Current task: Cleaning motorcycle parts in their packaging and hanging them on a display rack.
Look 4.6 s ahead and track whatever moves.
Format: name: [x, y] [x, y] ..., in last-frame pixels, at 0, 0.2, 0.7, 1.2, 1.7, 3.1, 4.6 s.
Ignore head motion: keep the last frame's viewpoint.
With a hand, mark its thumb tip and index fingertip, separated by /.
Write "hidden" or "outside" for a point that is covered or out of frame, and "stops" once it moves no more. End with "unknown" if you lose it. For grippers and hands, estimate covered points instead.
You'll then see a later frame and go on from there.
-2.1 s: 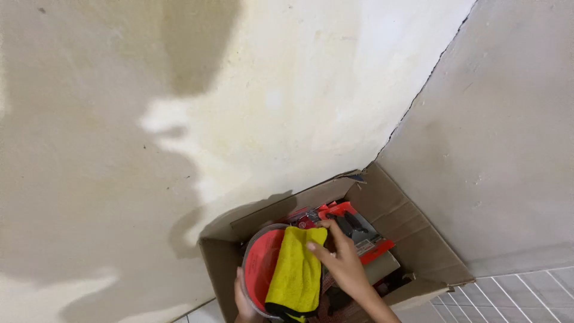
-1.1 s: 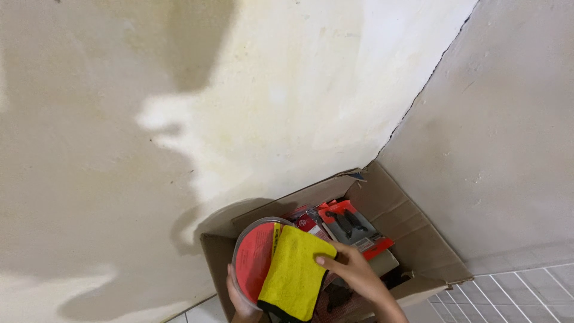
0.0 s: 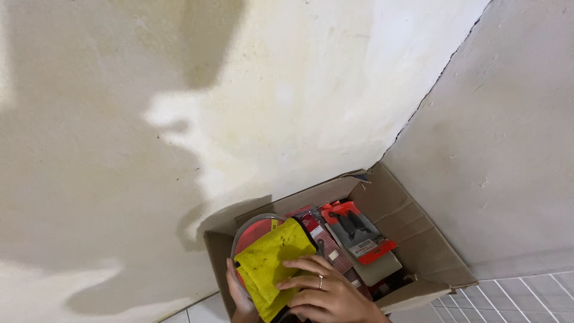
round clear brake shoe package with red label: [265, 254] [263, 254] [281, 261] [284, 267] [281, 261] [277, 273] [275, 271]
yellow cloth with black trim: [272, 265] [271, 265] [285, 256] [288, 251] [288, 272] [281, 248] [306, 287]
left hand: [228, 261]/[254, 245] [227, 260]/[253, 245] [246, 259]/[268, 247] [256, 261]/[272, 247] [251, 263]/[273, 252] [246, 264]/[266, 250] [239, 267]/[268, 254]
right hand: [291, 315]/[295, 304] [291, 304]/[290, 299] [288, 283]/[277, 282] [287, 262]/[288, 238] [284, 292]/[274, 292] [294, 264]/[284, 252] [291, 308]/[287, 297]

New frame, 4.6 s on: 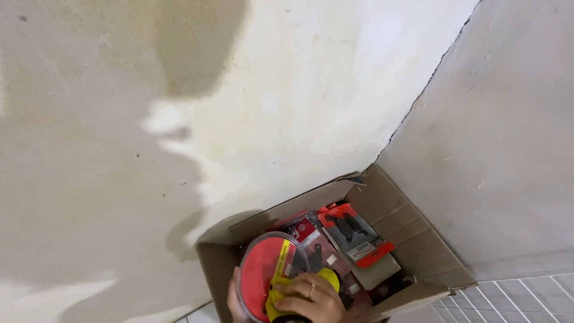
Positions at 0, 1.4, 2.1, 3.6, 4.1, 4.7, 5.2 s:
yellow cloth with black trim: [300, 292] [295, 265] [291, 258] [275, 258] [271, 293] [270, 254] [278, 242]
right hand: [286, 313]/[282, 302] [287, 252]/[290, 233] [288, 259]/[284, 232] [272, 275]/[277, 250] [262, 296]/[259, 282] [266, 267]/[269, 248] [267, 246]/[276, 239]

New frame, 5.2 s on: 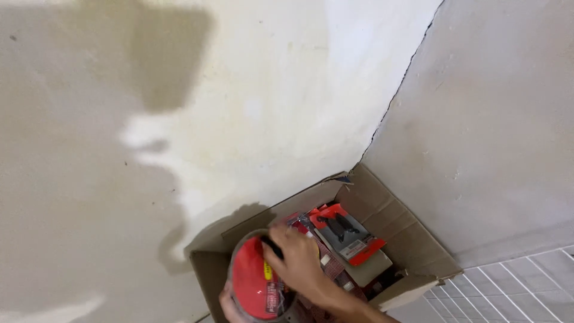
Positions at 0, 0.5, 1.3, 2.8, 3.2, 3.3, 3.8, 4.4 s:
round clear brake shoe package with red label: [262, 278] [259, 280] [275, 271] [278, 282] [269, 283] [283, 294] [291, 311] [277, 301]
yellow cloth with black trim: [274, 249] [279, 274] [279, 290] [319, 263] [316, 270] [319, 266] [307, 281] [310, 282]
left hand: [233, 299]/[245, 281] [224, 288]/[237, 266] [236, 285]/[257, 269] [245, 295]/[253, 274] outside/[262, 300] [235, 298]/[267, 279] [277, 315]/[266, 295] [238, 283]/[270, 278]
right hand: [263, 253]/[271, 246] [265, 287]/[271, 267] [263, 301]/[245, 282] [317, 257]/[308, 245] [322, 258]/[319, 249] [321, 255]/[317, 253] [309, 268]/[313, 273] [312, 277]/[302, 271]

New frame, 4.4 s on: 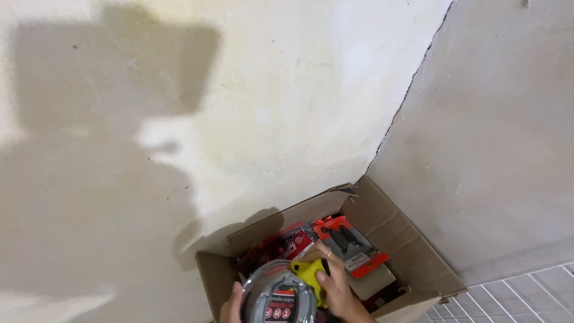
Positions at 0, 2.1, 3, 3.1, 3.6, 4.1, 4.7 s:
round clear brake shoe package with red label: [278, 296] [245, 281] [260, 307] [262, 310] [241, 308] [252, 302] [266, 292]
yellow cloth with black trim: [311, 276] [270, 256] [256, 276] [270, 281] [249, 280] [266, 281] [298, 244]
left hand: [240, 277]/[272, 273] [228, 309]/[256, 303] [246, 288]/[253, 276] [246, 288]/[255, 275] [215, 280]/[232, 269] [229, 278]/[248, 272] [229, 278]/[251, 277]
right hand: [313, 271]/[304, 266] [277, 320]/[270, 317] [263, 299]/[258, 263] [267, 289]/[259, 258] [273, 301]/[260, 277] [281, 292]/[277, 284] [318, 230]/[318, 227]

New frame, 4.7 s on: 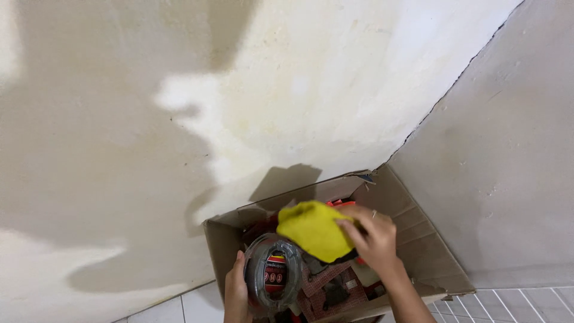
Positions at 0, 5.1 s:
round clear brake shoe package with red label: [274, 272] [251, 258]
yellow cloth with black trim: [316, 231] [277, 274]
left hand: [238, 253]/[259, 254] [205, 279]/[227, 266]
right hand: [339, 219]/[340, 216] [261, 308]/[259, 282]

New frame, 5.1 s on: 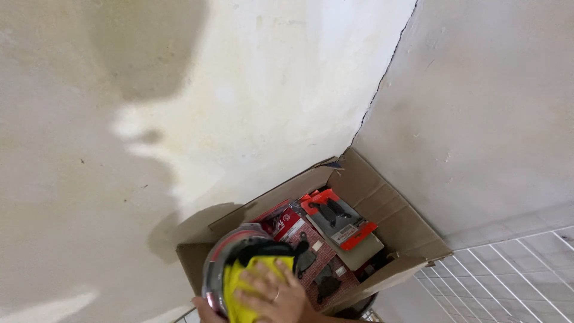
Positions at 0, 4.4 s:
round clear brake shoe package with red label: [238, 267] [249, 278]
yellow cloth with black trim: [256, 283] [279, 275]
left hand: [192, 299]/[215, 280] [227, 309]/[225, 289]
right hand: [245, 319]/[237, 295] [294, 296]/[275, 281]

